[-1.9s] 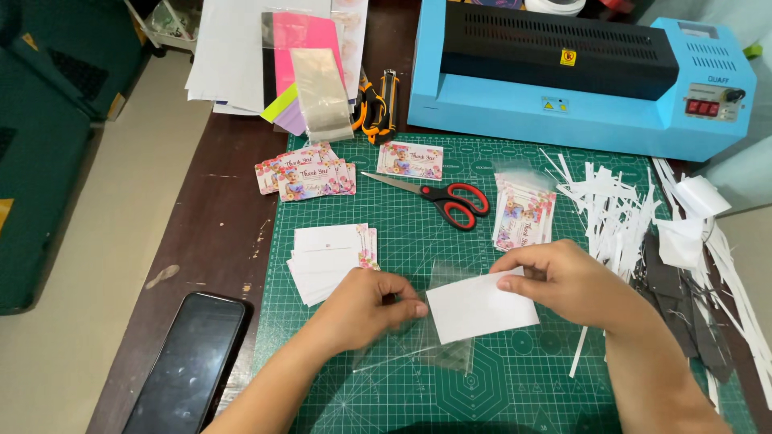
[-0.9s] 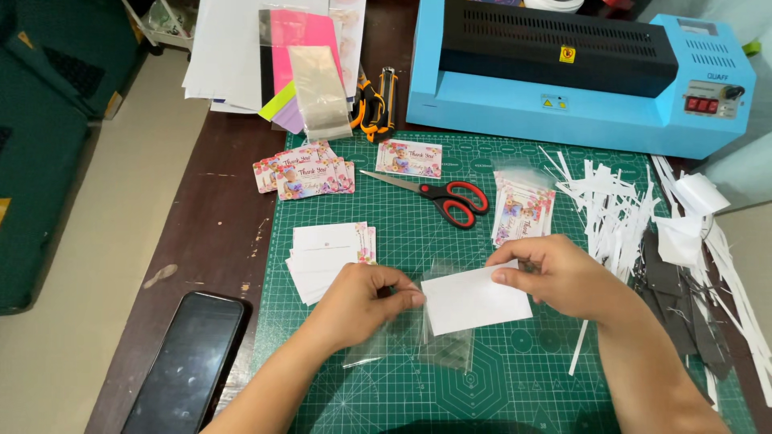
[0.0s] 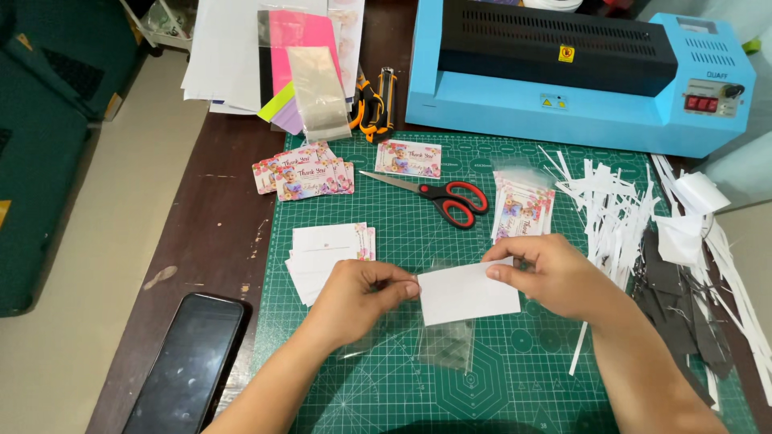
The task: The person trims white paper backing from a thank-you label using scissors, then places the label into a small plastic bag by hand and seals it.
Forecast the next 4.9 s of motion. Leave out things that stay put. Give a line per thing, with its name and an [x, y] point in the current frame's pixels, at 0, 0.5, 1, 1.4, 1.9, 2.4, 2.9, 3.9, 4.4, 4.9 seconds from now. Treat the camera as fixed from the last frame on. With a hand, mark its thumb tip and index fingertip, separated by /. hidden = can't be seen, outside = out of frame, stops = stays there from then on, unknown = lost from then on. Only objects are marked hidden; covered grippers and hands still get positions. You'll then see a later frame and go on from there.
white backing card with floral header: [468, 293] [460, 297] [448, 281] [425, 244] [441, 271] [442, 263] [430, 271] [439, 313] [442, 309] [277, 203]
small clear plastic bag: [382, 323] [389, 325] [431, 365] [432, 300] [437, 317] [430, 307] [416, 306] [439, 314] [442, 302] [269, 192]
left hand: [413, 289]/[416, 287] [417, 298]/[419, 294] [426, 301]/[426, 255] [414, 279]/[409, 229] [425, 284]/[423, 281] [415, 272]/[410, 270] [414, 267]/[406, 271] [446, 304]/[436, 275] [441, 301]/[441, 289] [266, 187]/[274, 201]
right hand: [496, 274]/[486, 272] [484, 279]/[470, 276] [472, 261]/[466, 258] [452, 268]/[457, 241] [472, 250]/[468, 217] [477, 245]/[475, 220] [464, 258]/[467, 231] [461, 270]/[452, 266] [469, 239]/[456, 257] [314, 195]/[304, 175]

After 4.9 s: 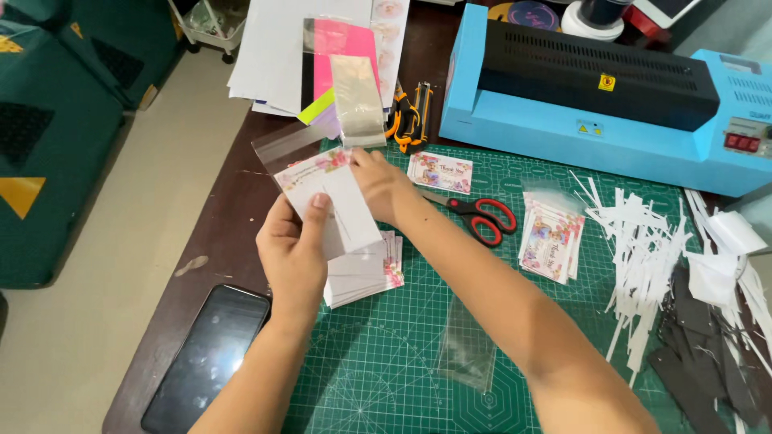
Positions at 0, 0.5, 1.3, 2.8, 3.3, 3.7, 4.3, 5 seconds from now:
white backing card with floral header: [328, 204] [331, 207] [334, 205] [332, 209] [427, 282] [429, 286] [432, 288] [420, 304]
small clear plastic bag: [322, 193] [325, 196] [329, 195] [326, 197] [432, 271] [433, 278] stops
floral thank-you label: hidden hidden hidden hidden [505, 219] [481, 215] [480, 217] [450, 250]
left hand: [320, 187]/[325, 202] [324, 190]/[329, 200] [326, 187]/[329, 200] [324, 193]/[327, 203] [431, 277]/[426, 278] [428, 279]/[417, 289] [437, 276]/[425, 290] [427, 267]/[418, 282]
right hand: [350, 199]/[342, 178] [330, 197]/[344, 161] [335, 200]/[348, 171] [356, 194]/[352, 179] [521, 198]/[528, 184] [513, 211]/[519, 183] [512, 211]/[515, 192] [481, 239]/[482, 221]

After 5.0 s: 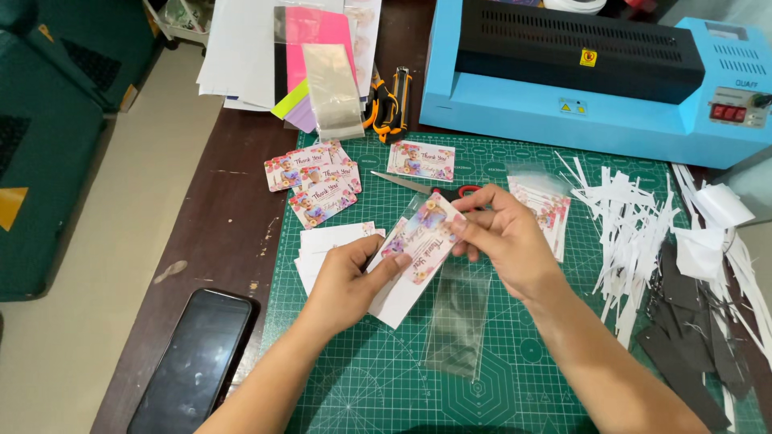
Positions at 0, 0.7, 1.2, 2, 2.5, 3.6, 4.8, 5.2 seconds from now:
white backing card with floral header: [396, 295] [402, 278] [403, 280] [405, 284] [409, 286] [411, 277] [518, 222] hidden
small clear plastic bag: [408, 270] [405, 266] [401, 269] [404, 274] [408, 277] [411, 269] [504, 218] [516, 223]
floral thank-you label: [423, 239] [404, 266] [404, 270] [407, 276] [409, 280] [407, 283] [505, 230] [518, 233]
left hand: [401, 257]/[393, 273] [405, 256]/[400, 271] [406, 262]/[401, 275] [406, 268]/[401, 281] [409, 271]/[404, 282] [415, 265]/[409, 277] [384, 243]/[384, 230] [352, 263]/[335, 225]
right hand: [455, 226]/[456, 208] [468, 211]/[423, 223] [470, 214]/[423, 229] [462, 221]/[425, 236] [451, 227]/[425, 243] [447, 249]/[429, 248] [553, 200]/[555, 161] [499, 262]/[500, 246]

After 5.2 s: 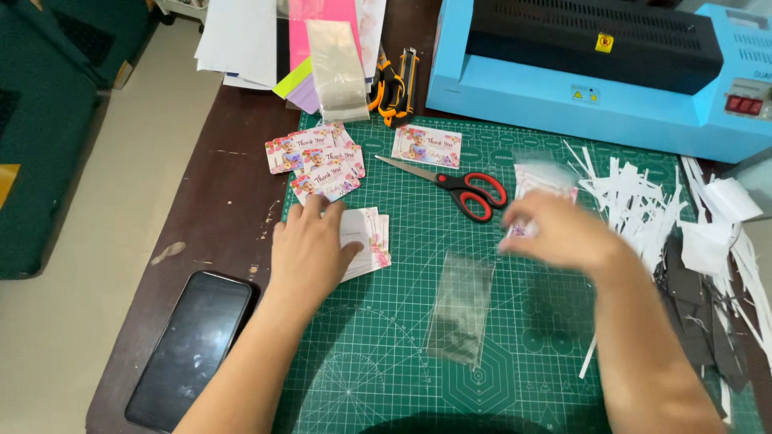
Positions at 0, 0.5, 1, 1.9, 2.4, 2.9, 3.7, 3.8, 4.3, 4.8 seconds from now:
small clear plastic bag: [461, 307] [459, 305] [431, 296] [316, 193] [367, 218] [396, 220] [403, 231] [403, 238] [406, 255] [405, 265]
white backing card with floral header: [356, 229] [356, 229] [356, 229] [341, 230] [385, 204] [403, 202] [511, 149] [483, 153] [463, 186] [461, 188]
left hand: [355, 248]/[339, 209] [445, 292]/[438, 259] [420, 267]/[411, 252] [305, 182]/[316, 189] [354, 211]/[357, 215] [380, 219]/[385, 222] [395, 234]/[395, 242] [404, 242]/[402, 252] [407, 240]/[414, 243] [398, 240]/[414, 223]
right hand: [505, 251]/[506, 235] [486, 273]/[492, 283] [473, 260]/[463, 254] [361, 225]/[371, 214] [427, 152]/[408, 177] [440, 186]/[432, 175] [564, 153]/[552, 134] [535, 160]/[530, 147] [507, 175]/[507, 146] [503, 174]/[502, 148]

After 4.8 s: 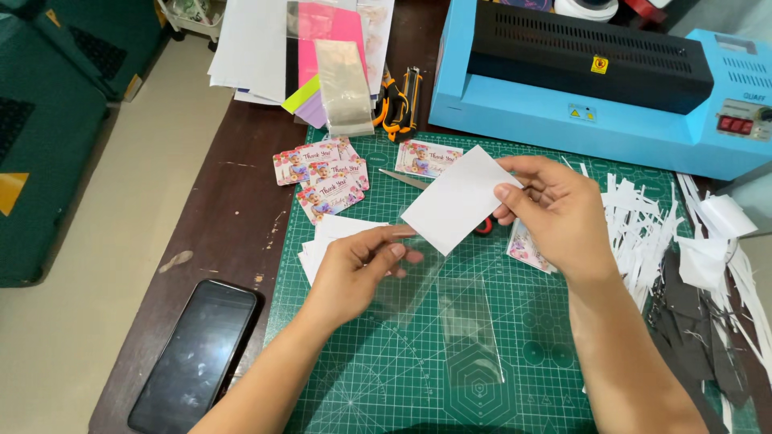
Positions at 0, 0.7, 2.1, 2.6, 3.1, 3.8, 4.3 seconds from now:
small clear plastic bag: [407, 275] [407, 280] [397, 273] [404, 276] [416, 284] [414, 285] [428, 256]
white backing card with floral header: [461, 200] [451, 230] [410, 229] [407, 222] [417, 235] [415, 292] [426, 266]
left hand: [400, 250]/[415, 234] [411, 260]/[419, 251] [387, 237]/[388, 204] [389, 236]/[389, 221] [397, 238]/[393, 239] [395, 240]/[391, 228] [416, 259]/[409, 266]
right hand: [501, 188]/[500, 163] [463, 204]/[465, 192] [439, 221]/[443, 175] [425, 240]/[429, 230] [435, 237]/[444, 233] [430, 233]/[436, 234] [442, 224]/[440, 216]

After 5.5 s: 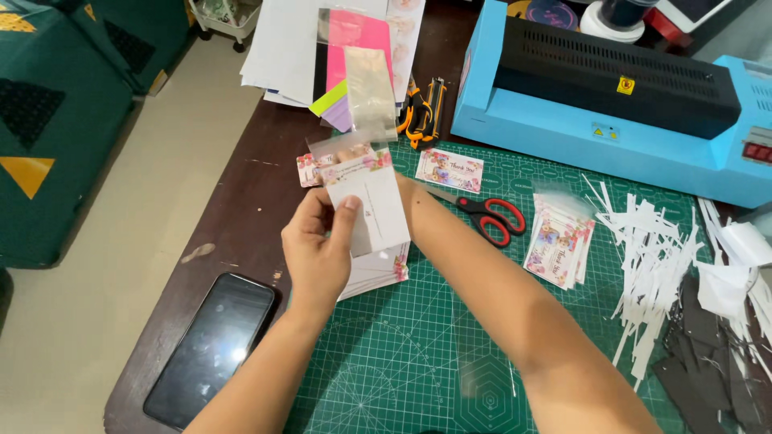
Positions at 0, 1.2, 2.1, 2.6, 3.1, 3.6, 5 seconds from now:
small clear plastic bag: [363, 190] [444, 274] [443, 277] [443, 279] [451, 284] [452, 277] [451, 244]
white backing card with floral header: [365, 203] [439, 283] [436, 296] [434, 302] [440, 310] [441, 300] [447, 252]
floral thank-you label: hidden [480, 227] [465, 246] [468, 252] [478, 263] [470, 258] [454, 241]
left hand: [351, 196]/[351, 207] [438, 260]/[434, 269] [442, 258]/[439, 263] [441, 258]/[438, 267] [447, 267]/[445, 275] [458, 275]/[450, 273] [445, 262]/[441, 260]
right hand: [382, 173]/[371, 156] [502, 220]/[510, 187] [507, 229]/[496, 208] [516, 225]/[489, 202] [519, 266]/[489, 214] [504, 246]/[494, 225] [508, 228]/[502, 218]

